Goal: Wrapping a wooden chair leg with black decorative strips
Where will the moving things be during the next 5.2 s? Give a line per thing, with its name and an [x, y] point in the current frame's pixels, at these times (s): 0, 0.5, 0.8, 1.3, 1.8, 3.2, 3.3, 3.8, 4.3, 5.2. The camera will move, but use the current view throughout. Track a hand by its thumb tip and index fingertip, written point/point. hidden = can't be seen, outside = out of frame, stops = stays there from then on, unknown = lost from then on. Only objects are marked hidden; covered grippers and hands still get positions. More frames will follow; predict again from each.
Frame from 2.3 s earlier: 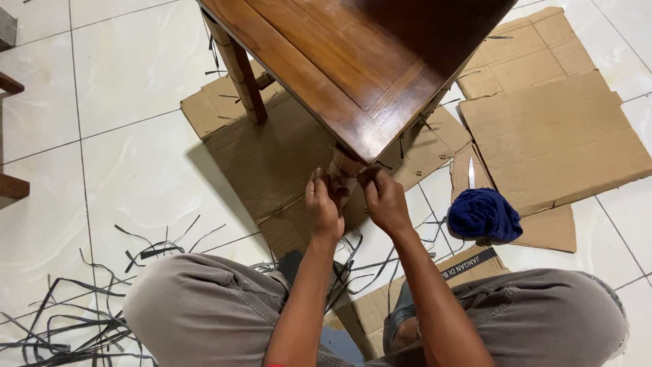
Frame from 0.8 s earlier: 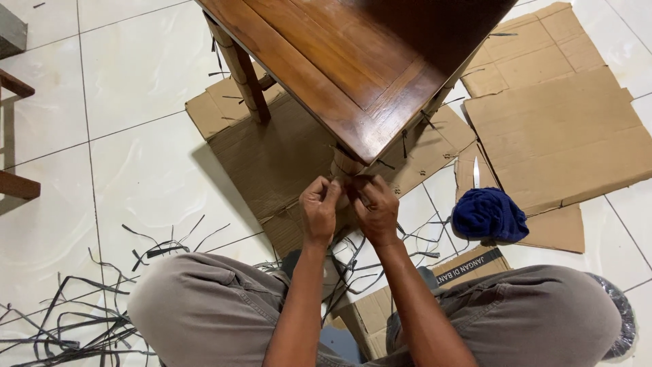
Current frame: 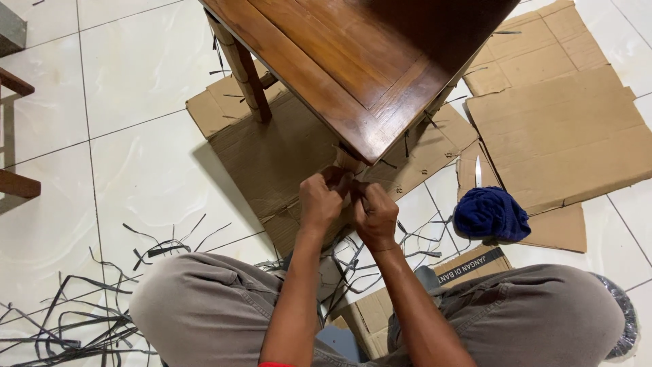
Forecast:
left hand: [336, 187]/[332, 196] [334, 190]/[333, 197] [333, 191]/[335, 197] [345, 181]/[351, 178] [350, 187]/[351, 186] [351, 184]/[349, 184] [349, 183]/[349, 184] [344, 178]/[343, 182] [336, 173]/[340, 176] [342, 201]/[338, 202]
right hand: [361, 194]/[356, 196] [358, 191]/[354, 194] [361, 192]/[358, 194] [368, 190]/[373, 186] [363, 189]/[357, 186] [367, 188]/[356, 187] [368, 189]/[357, 188] [369, 186]/[362, 190] [371, 189]/[369, 193] [385, 250]/[391, 246]

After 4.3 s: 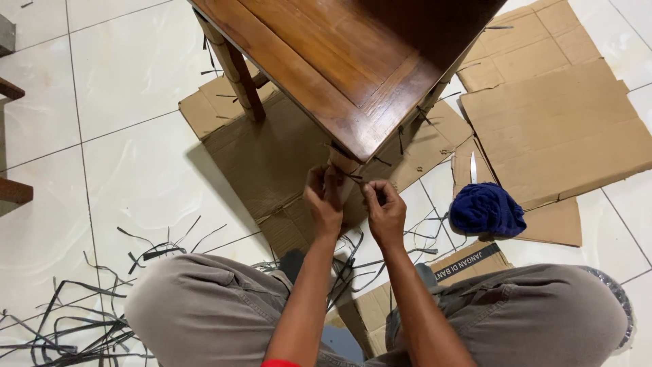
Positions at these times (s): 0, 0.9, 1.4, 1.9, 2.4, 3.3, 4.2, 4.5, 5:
black plastic strip: hidden [392, 245] [394, 238] [371, 231] [365, 233] [375, 219] [371, 210] [322, 177] [345, 192]
left hand: [332, 171]/[336, 174] [339, 199]/[335, 200] [358, 215]/[349, 223] [372, 224]/[371, 226] [361, 210]/[357, 213] [323, 160]/[329, 163] [322, 169]/[324, 162] [312, 175]/[308, 175] [327, 185]/[328, 188]
right hand: [367, 186]/[365, 191] [383, 247]/[388, 243] [399, 241]/[399, 234] [374, 224]/[375, 224] [364, 231]/[362, 235] [357, 175]/[356, 175] [351, 173]/[353, 175] [350, 170]/[356, 179] [365, 190]/[361, 191]

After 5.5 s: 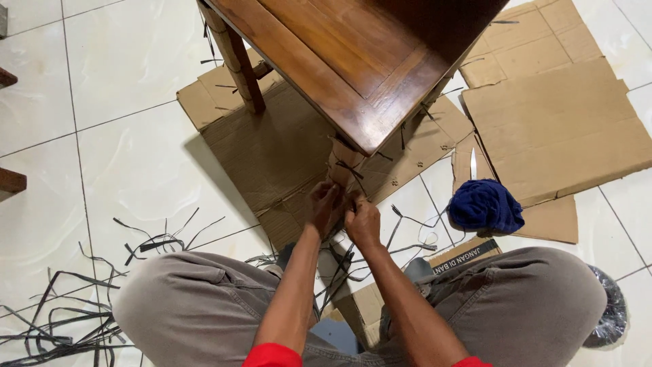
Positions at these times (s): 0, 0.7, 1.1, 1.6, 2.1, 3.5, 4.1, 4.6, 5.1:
black plastic strip: [344, 200] [357, 191] [348, 202] [349, 204] [344, 198] stops
left hand: [338, 187]/[338, 186] [342, 186]/[341, 187] [346, 188]/[345, 186] [351, 197]/[349, 194] [346, 202]/[345, 196] [344, 194]/[336, 194] [330, 182]/[335, 186] [332, 180]/[341, 186] [343, 201]/[343, 190]
right hand: [352, 209]/[350, 203] [367, 199]/[363, 200] [350, 216]/[350, 212] [353, 211]/[352, 210] [347, 198]/[357, 196] [343, 194]/[341, 196] [351, 206]/[350, 203] [349, 199]/[352, 193] [353, 207]/[351, 201]

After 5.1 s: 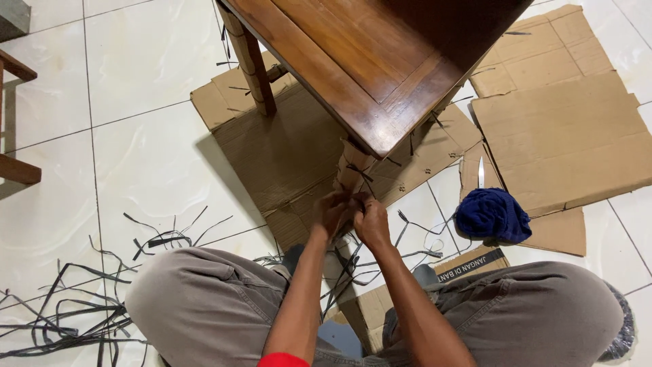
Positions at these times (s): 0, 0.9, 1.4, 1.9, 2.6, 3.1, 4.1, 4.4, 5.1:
left hand: [348, 207]/[348, 196] [337, 187]/[334, 194] [336, 192]/[334, 196] [331, 188]/[330, 192] [337, 188]/[338, 191] [331, 190]/[333, 195] [341, 192]/[340, 197] [328, 190]/[342, 194] [341, 194]/[342, 197]
right hand: [359, 213]/[356, 207] [371, 195]/[372, 199] [378, 187]/[377, 192] [377, 181]/[381, 187] [378, 183]/[380, 188] [368, 192]/[366, 191] [353, 207]/[348, 199] [356, 205]/[353, 203] [358, 205]/[352, 201]

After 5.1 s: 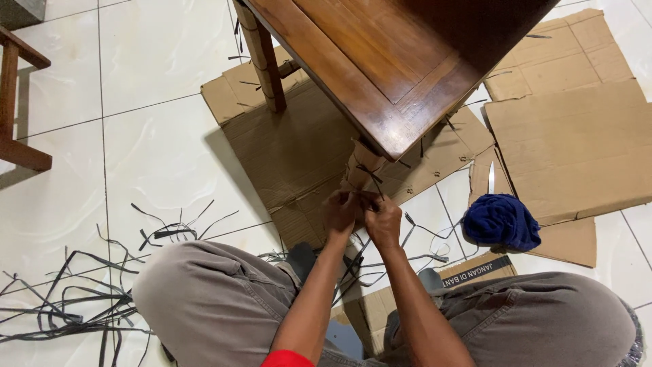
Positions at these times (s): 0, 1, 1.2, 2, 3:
left hand: [352, 193]/[352, 196] [353, 192]/[354, 193] [354, 193]/[355, 194] [356, 207]/[356, 200] [358, 190]/[353, 192]

